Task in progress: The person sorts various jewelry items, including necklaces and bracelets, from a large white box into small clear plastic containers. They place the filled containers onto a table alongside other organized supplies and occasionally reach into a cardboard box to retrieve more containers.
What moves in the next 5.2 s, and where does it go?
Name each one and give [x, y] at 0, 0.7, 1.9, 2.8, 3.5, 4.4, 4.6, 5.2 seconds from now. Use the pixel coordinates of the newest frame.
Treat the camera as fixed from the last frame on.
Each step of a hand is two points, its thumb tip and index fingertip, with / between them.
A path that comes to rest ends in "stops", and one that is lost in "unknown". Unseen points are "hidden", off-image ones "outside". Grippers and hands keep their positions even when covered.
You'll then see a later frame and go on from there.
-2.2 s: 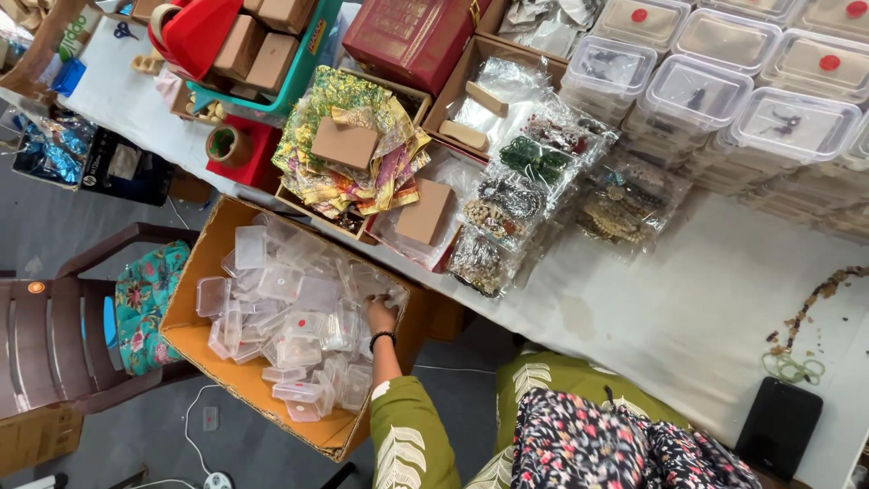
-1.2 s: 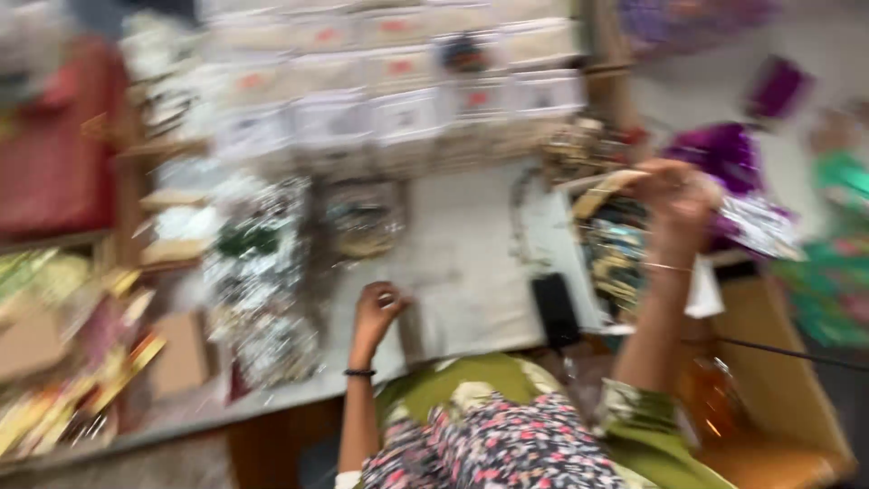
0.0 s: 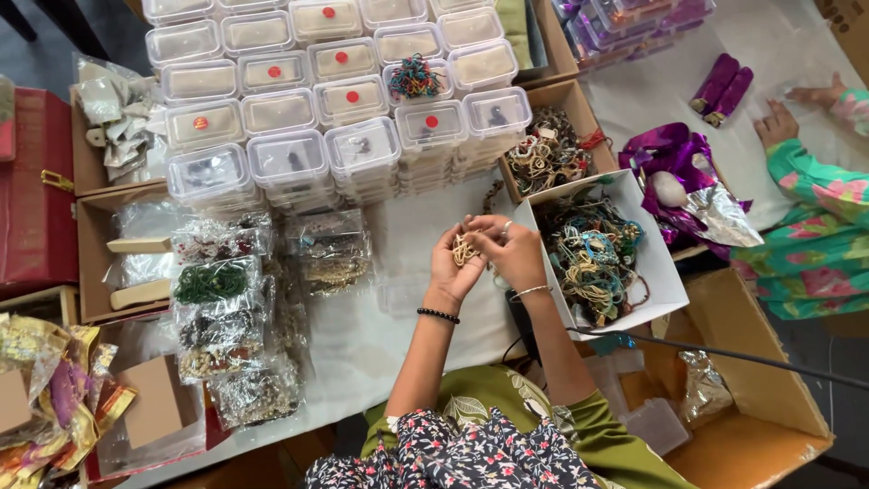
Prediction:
clear plastic container: [405, 292] [405, 292] [387, 297] [393, 282] [393, 284] [468, 187] [509, 114] [502, 106]
cream bead necklace: [464, 249] [476, 268] [389, 287] [391, 284] [392, 284] [467, 189] [513, 119] [506, 109]
left hand: [456, 227]/[468, 219] [416, 288]/[407, 246] [385, 321]/[394, 299] [371, 293]/[364, 270] [372, 291]/[373, 273] [387, 328]/[384, 314] stops
right hand: [474, 234]/[475, 226] [479, 246]/[473, 247] [390, 279]/[389, 277] [413, 274]/[407, 258] [413, 274]/[404, 262] [483, 217]/[483, 217] [506, 143]/[506, 147] [528, 134]/[547, 125]

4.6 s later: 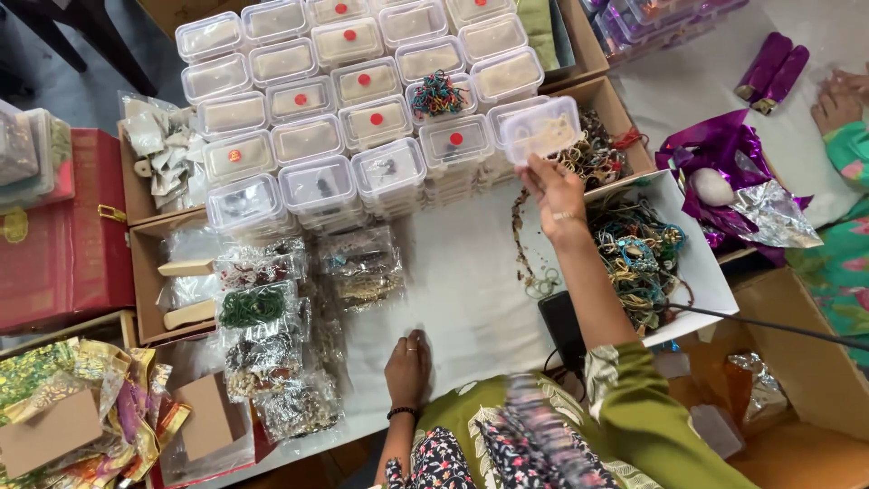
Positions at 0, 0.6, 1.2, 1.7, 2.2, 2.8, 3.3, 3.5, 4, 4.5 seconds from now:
clear plastic container: [539, 130] [532, 122] [521, 120] stops
cream bead necklace: [543, 136] [536, 126] [524, 124] stops
blue bead necklace: hidden hidden hidden hidden [611, 254] [615, 245] [664, 247] [712, 250] [606, 278] hidden
left hand: [421, 346]/[418, 332] [422, 346]/[419, 331] [420, 346]/[417, 331] [421, 347]/[418, 333] [415, 346]/[413, 333] [415, 345]/[413, 332] [413, 332]/[416, 327] [409, 334]/[414, 329] [412, 333]/[416, 328] [403, 336]/[407, 330]
right hand: [535, 158]/[535, 161] [557, 147]/[577, 136] [586, 134]/[595, 124] [593, 120]/[581, 114] [625, 220]/[633, 220] [625, 229]/[631, 225] [727, 232]/[728, 229] [787, 240]/[786, 235] [584, 236]/[596, 235] [658, 309]/[644, 295]

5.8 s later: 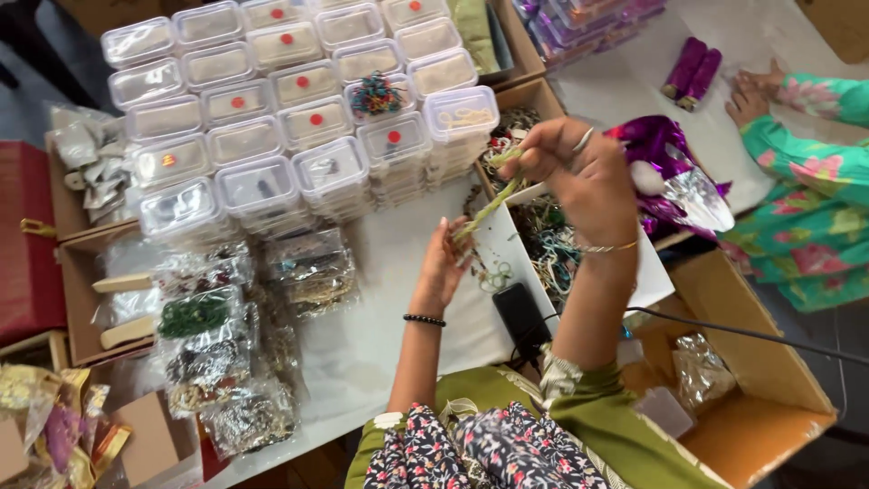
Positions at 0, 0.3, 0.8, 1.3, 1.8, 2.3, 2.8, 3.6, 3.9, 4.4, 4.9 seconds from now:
clear plastic container: [460, 114] [460, 114] [460, 114] [460, 114] [460, 114] [453, 119] [373, 153] [382, 229] [367, 226] stops
cream bead necklace: [463, 118] [463, 118] [463, 118] [463, 118] [463, 118] [455, 122] [377, 156] [383, 229] [368, 227] stops
green bead necklace: [489, 206] [420, 241] [401, 252] [420, 255] [456, 254] hidden hidden hidden hidden hidden hidden
brown beaded necklace with green rings: [481, 258] [481, 258] [481, 258] [481, 258] [481, 258] [481, 258] [481, 258] [481, 258] [439, 203] [464, 250] [479, 260]
left hand: [441, 223]/[463, 221] [408, 241]/[419, 228] [385, 238]/[391, 232] [399, 233]/[421, 237] [296, 257]/[317, 247] [171, 323]/[191, 305] [127, 349]/[146, 330] [52, 431]/[68, 405] [88, 310]/[94, 306] [148, 284]/[130, 274] outside
right hand: [521, 155]/[524, 148] [430, 216]/[429, 210] [402, 223]/[402, 217] [422, 231]/[407, 233] [462, 234]/[454, 226] [467, 143]/[471, 124] [391, 169]/[403, 176] [389, 247]/[391, 241] [455, 235]/[461, 230] [481, 238]/[482, 229] [503, 254]/[506, 246]

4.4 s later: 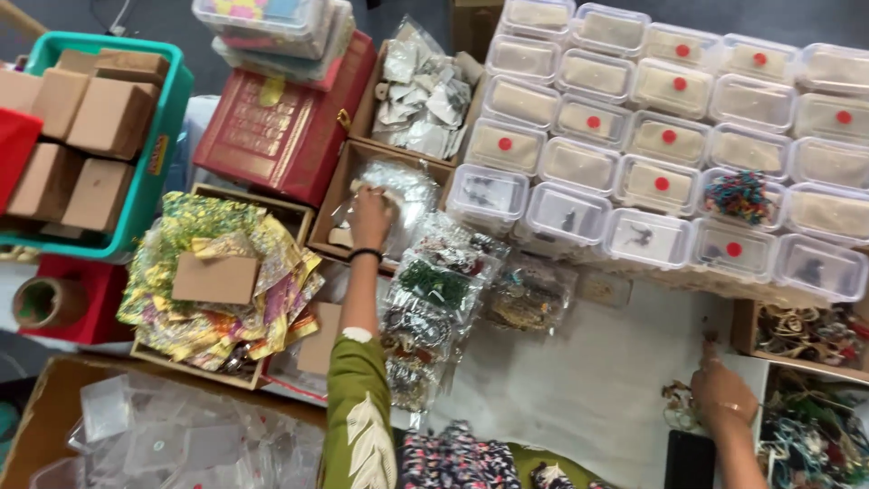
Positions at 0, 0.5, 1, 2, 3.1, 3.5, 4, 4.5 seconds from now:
green bead necklace: hidden hidden hidden [641, 411] [618, 386] stops
brown beaded necklace with green rings: [690, 380] [678, 384] [703, 417] stops
left hand: [389, 208]/[382, 190] [207, 363]/[186, 356] [300, 442]/[269, 448] [604, 410]/[625, 387] [582, 411]/[604, 384] [579, 404]/[591, 373] [586, 405]/[593, 376] [587, 405]/[595, 380]
right hand: [704, 371]/[708, 358] [702, 392]/[708, 382] [623, 378]/[653, 352] [635, 417]/[632, 400] [647, 433]/[633, 393] [640, 426]/[627, 394] [621, 419]/[621, 398] [631, 416]/[628, 402]

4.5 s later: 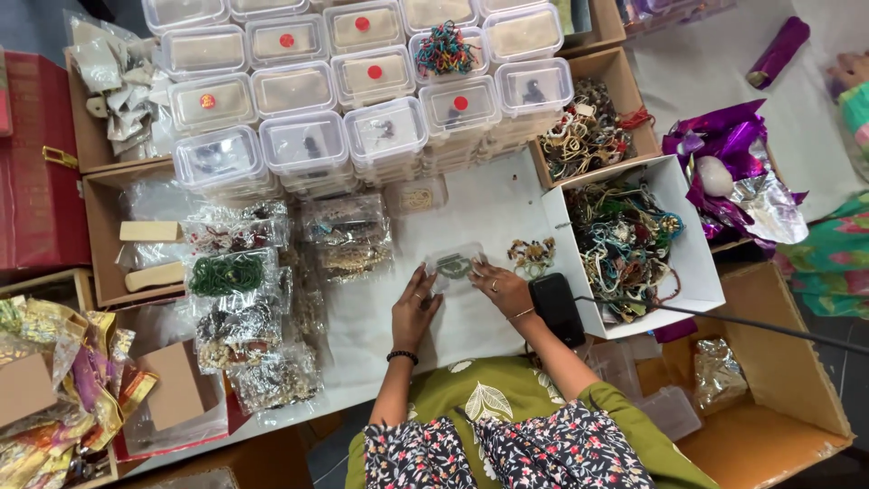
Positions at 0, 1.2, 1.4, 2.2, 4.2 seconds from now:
green bead necklace: [454, 266] [414, 192] [428, 171] stops
clear plastic container: [455, 265] [413, 191] [417, 169] stops
left hand: [441, 297]/[436, 273] [434, 292]/[425, 272] [433, 290]/[424, 272] outside unknown
right hand: [478, 285]/[471, 276] [436, 213]/[432, 207] [432, 225]/[425, 208] [425, 261]/[434, 228] [528, 214]/[527, 197]

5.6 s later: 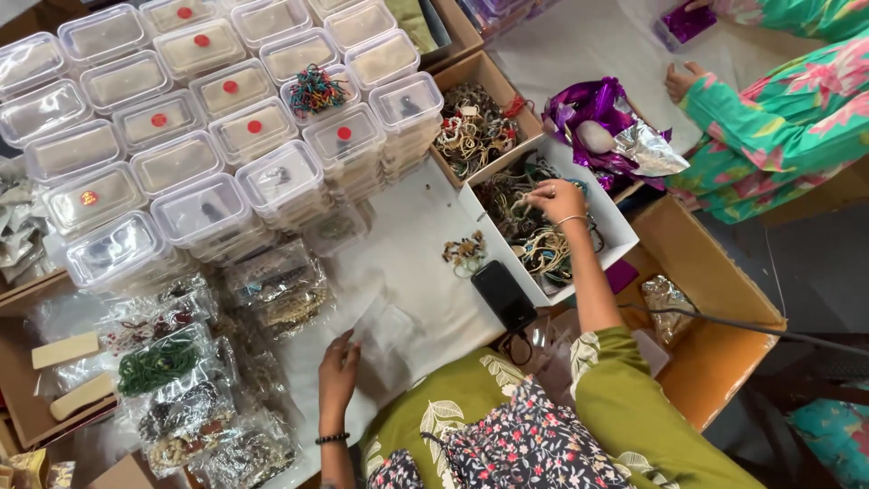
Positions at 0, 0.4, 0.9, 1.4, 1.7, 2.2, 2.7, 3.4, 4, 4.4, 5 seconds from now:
clear plastic container: [384, 330] [369, 322] [323, 300] [323, 300] [323, 300] [323, 300] [323, 300] [323, 300] [323, 300] [316, 306] [305, 308]
clear plastic lid: [367, 315] hidden hidden hidden hidden hidden hidden hidden hidden [358, 277] [357, 272]
thin cream bead strand: [523, 202] [466, 214] [372, 252] [362, 263] [333, 282] [343, 267] [376, 282] [385, 291] [399, 300] [403, 260] [389, 270]
left hand: [356, 343]/[349, 330] [388, 246]/[386, 231] [326, 239]/[350, 215] [305, 270]/[333, 273] [261, 283]/[306, 258] [314, 268]/[328, 247] [381, 296]/[377, 289] [393, 301]/[384, 292] [398, 315]/[384, 294] [385, 315]/[361, 286] [385, 313]/[361, 285]
right hand: [529, 197]/[533, 191] [475, 204]/[472, 208] [409, 249]/[409, 241] [391, 256]/[392, 248] [373, 273]/[366, 271] [364, 274]/[364, 269] [380, 291]/[356, 266] [390, 295]/[381, 284] [410, 302]/[406, 296] [398, 271]/[400, 266] [389, 290]/[392, 276]

